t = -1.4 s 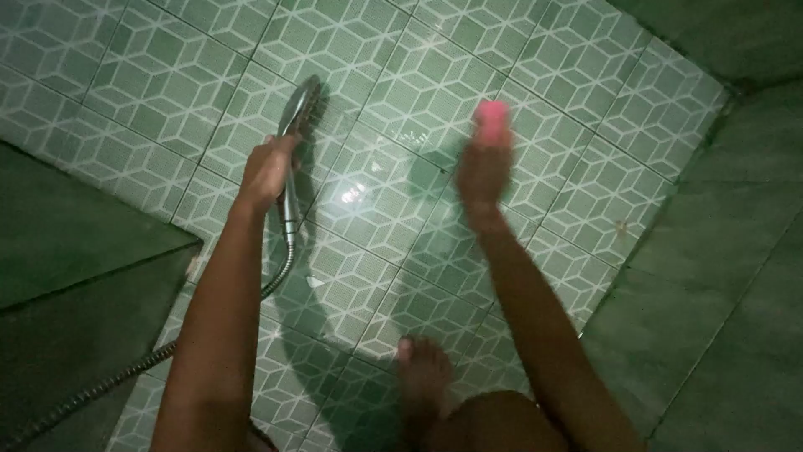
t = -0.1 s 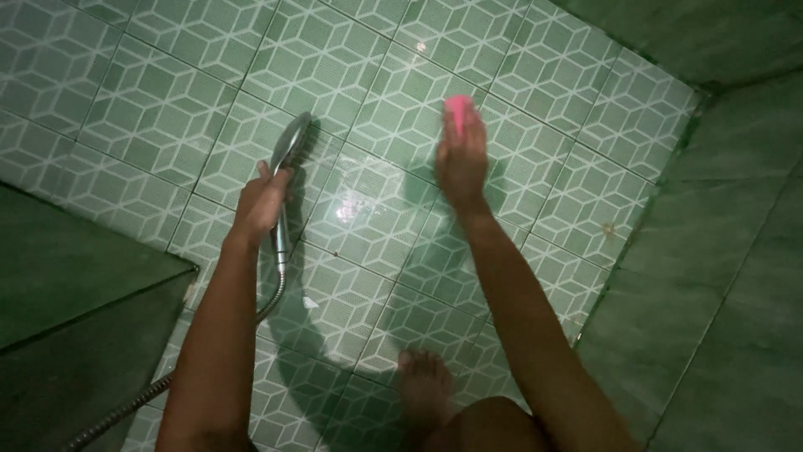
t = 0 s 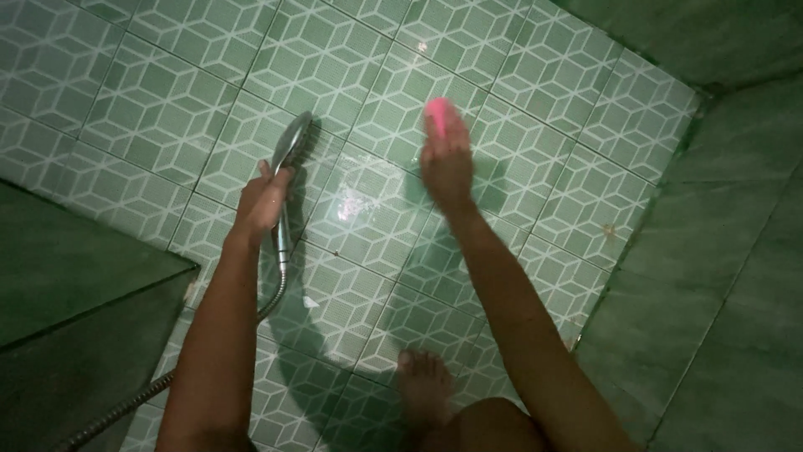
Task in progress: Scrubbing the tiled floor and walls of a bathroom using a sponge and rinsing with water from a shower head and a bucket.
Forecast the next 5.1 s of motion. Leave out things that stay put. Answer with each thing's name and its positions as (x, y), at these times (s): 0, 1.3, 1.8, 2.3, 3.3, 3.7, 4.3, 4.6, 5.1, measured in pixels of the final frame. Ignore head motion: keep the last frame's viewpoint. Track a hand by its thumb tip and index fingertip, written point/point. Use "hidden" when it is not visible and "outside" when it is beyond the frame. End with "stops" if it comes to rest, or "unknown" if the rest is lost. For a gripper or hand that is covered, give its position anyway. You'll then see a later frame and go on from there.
pink scrub brush: (440, 119) (375, 180) (425, 103) (458, 159) (386, 130) (425, 66) (451, 176) (401, 98) (537, 107)
left hand: (292, 169)/(291, 189) (364, 214)/(365, 170) (439, 125)/(442, 92) (459, 169)/(478, 151) (400, 143)/(403, 126) (439, 74)/(440, 55) (467, 189)/(473, 180) (415, 109)/(413, 94) (541, 119)/(557, 103)
right hand: (435, 135)/(425, 109) (386, 191)/(380, 174) (434, 230)/(456, 206) (444, 225)/(464, 201) (453, 239)/(463, 211) (450, 239)/(458, 213) (450, 242)/(460, 215) (453, 239)/(461, 213) (444, 241)/(460, 212)

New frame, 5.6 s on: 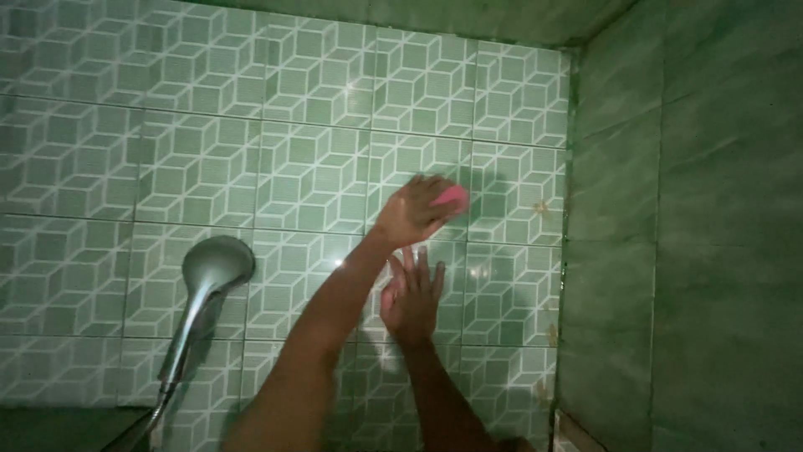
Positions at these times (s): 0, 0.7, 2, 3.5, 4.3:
pink scrub brush: (444, 201) (203, 129) (350, 204) (315, 228) (361, 145)
left hand: (458, 214)/(461, 204) (224, 126)/(209, 114) (357, 201)/(358, 188) (336, 236)/(337, 225) (375, 149)/(372, 134)

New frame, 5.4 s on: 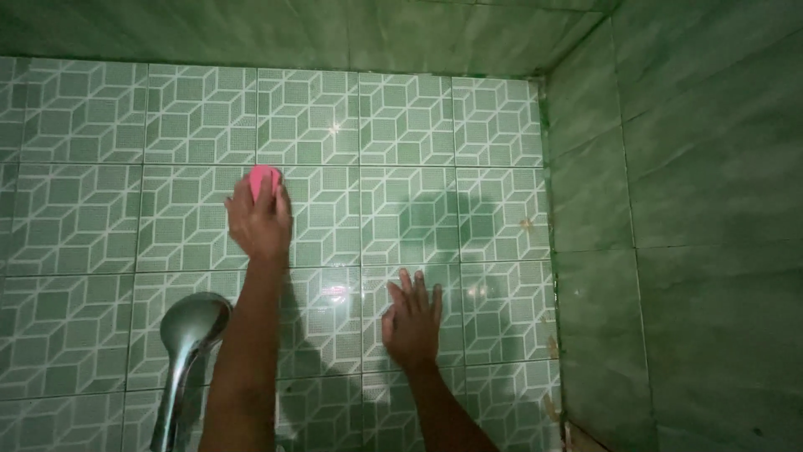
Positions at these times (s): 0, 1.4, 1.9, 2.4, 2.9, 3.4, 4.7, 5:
pink scrub brush: (263, 186) (229, 173) (400, 171) (302, 283) (182, 378) (327, 332) (464, 263) (364, 194)
left hand: (277, 186)/(270, 176) (249, 173)/(235, 162) (407, 179)/(410, 165) (323, 285)/(313, 270) (200, 371)/(180, 367) (341, 333)/(337, 318) (304, 409)/(286, 392) (310, 420)/(287, 407)
right hand: (393, 308)/(389, 283) (393, 309)/(391, 285) (388, 305)/(391, 280) (398, 315)/(392, 291) (396, 322)/(389, 303) (403, 326)/(390, 308) (458, 272)/(473, 258) (358, 203)/(358, 187)

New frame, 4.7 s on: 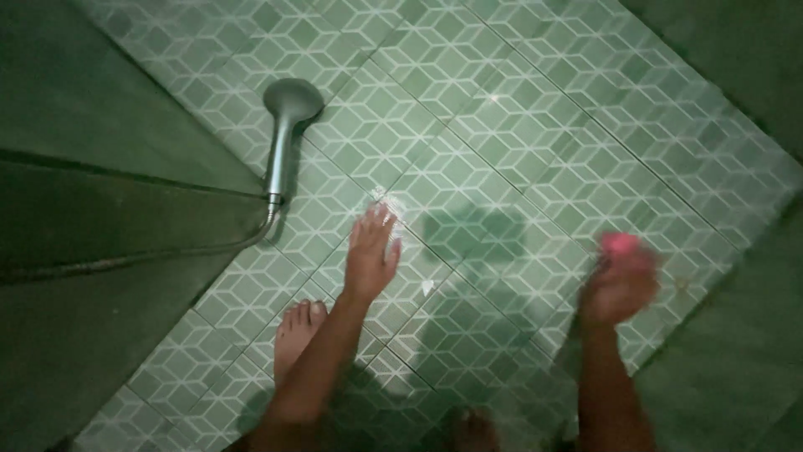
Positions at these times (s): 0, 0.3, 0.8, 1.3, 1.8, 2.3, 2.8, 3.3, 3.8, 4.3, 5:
pink scrub brush: (620, 251) (585, 130) (340, 161) (359, 94) (376, 154) (395, 201) (190, 354) (279, 261) (185, 393) (323, 266) (324, 321)
left hand: (399, 245)/(399, 221) (396, 256)/(392, 232) (386, 259)/(384, 232) (386, 257)/(381, 231) (381, 260)/(376, 233) (316, 330)/(289, 313) (277, 402)/(238, 393) (267, 413)/(219, 418) (279, 412)/(230, 411) (288, 408)/(255, 389) (303, 402)/(280, 376)
right hand: (603, 254)/(636, 252) (571, 133)/(584, 120) (340, 168)/(333, 154) (350, 99)/(342, 81) (397, 158)/(364, 156) (392, 215)/(390, 199) (209, 352)/(188, 344) (282, 279)/(271, 260) (204, 402)/(182, 395) (328, 281)/(315, 265) (313, 355)/(308, 331)

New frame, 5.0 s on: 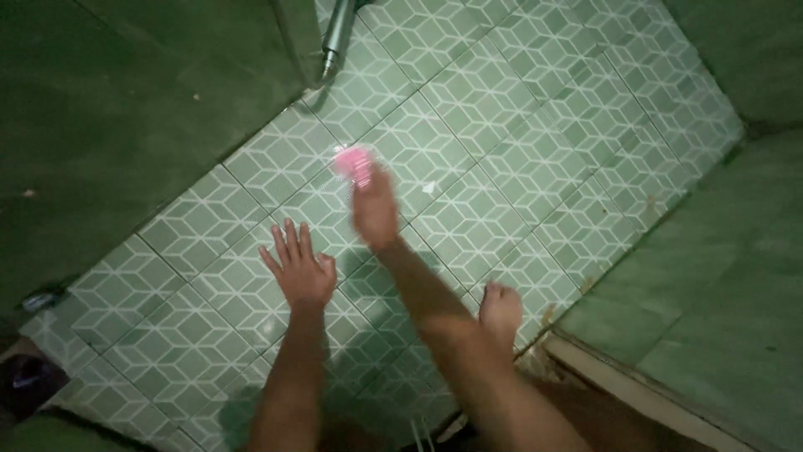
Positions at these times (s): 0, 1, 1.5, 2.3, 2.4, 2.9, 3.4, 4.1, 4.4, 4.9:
pink scrub brush: (358, 167) (219, 323) (367, 108) (228, 239) (237, 231) (388, 119) (303, 178) hidden hidden hidden
left hand: (320, 254)/(301, 224) (253, 218)/(251, 202) (266, 273)/(244, 254) (292, 267)/(248, 254) (293, 266)/(256, 251) (282, 247)/(271, 227) (208, 288)/(185, 281) unknown
right hand: (342, 199)/(341, 175) (338, 194)/(334, 181) (374, 137)/(349, 109) (226, 247)/(227, 228) (242, 247)/(227, 231) (382, 138)/(372, 119) (312, 198)/(297, 182) unknown

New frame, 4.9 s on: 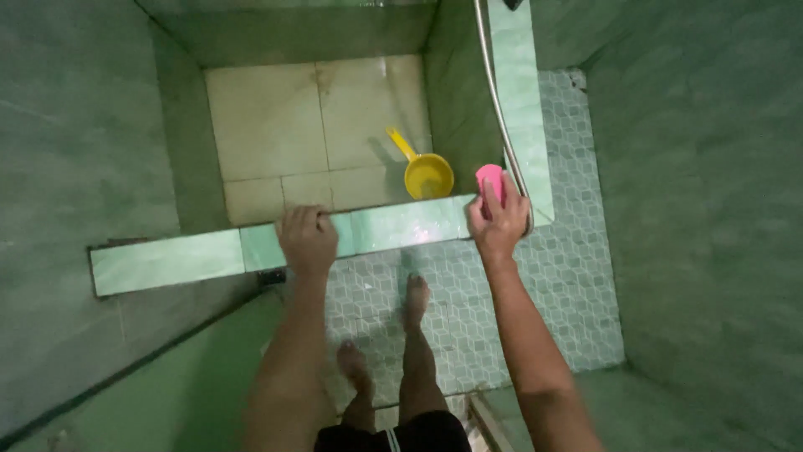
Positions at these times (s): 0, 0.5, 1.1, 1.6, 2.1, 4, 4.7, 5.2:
pink scrub brush: (492, 188) (493, 170) (495, 171) (502, 156) (549, 119) (143, 269) (334, 227) (456, 199)
yellow plastic water dipper: (425, 173) (425, 173) (367, 162) (373, 153) (466, 98) (53, 302) (149, 227) (301, 192)
left hand: (315, 212)/(320, 214) (402, 168)/(402, 156) (346, 184)/(348, 170) (371, 163)/(364, 177) (462, 121)/(436, 133) (78, 316)/(68, 326) (185, 239)/(197, 243) (289, 212)/(297, 210)
right hand: (483, 194)/(485, 179) (485, 178)/(486, 162) (489, 181)/(494, 161) (491, 166)/(498, 147) (530, 140)/(545, 121) (155, 279)/(131, 276) (338, 241)/(317, 231) (449, 211)/(450, 194)

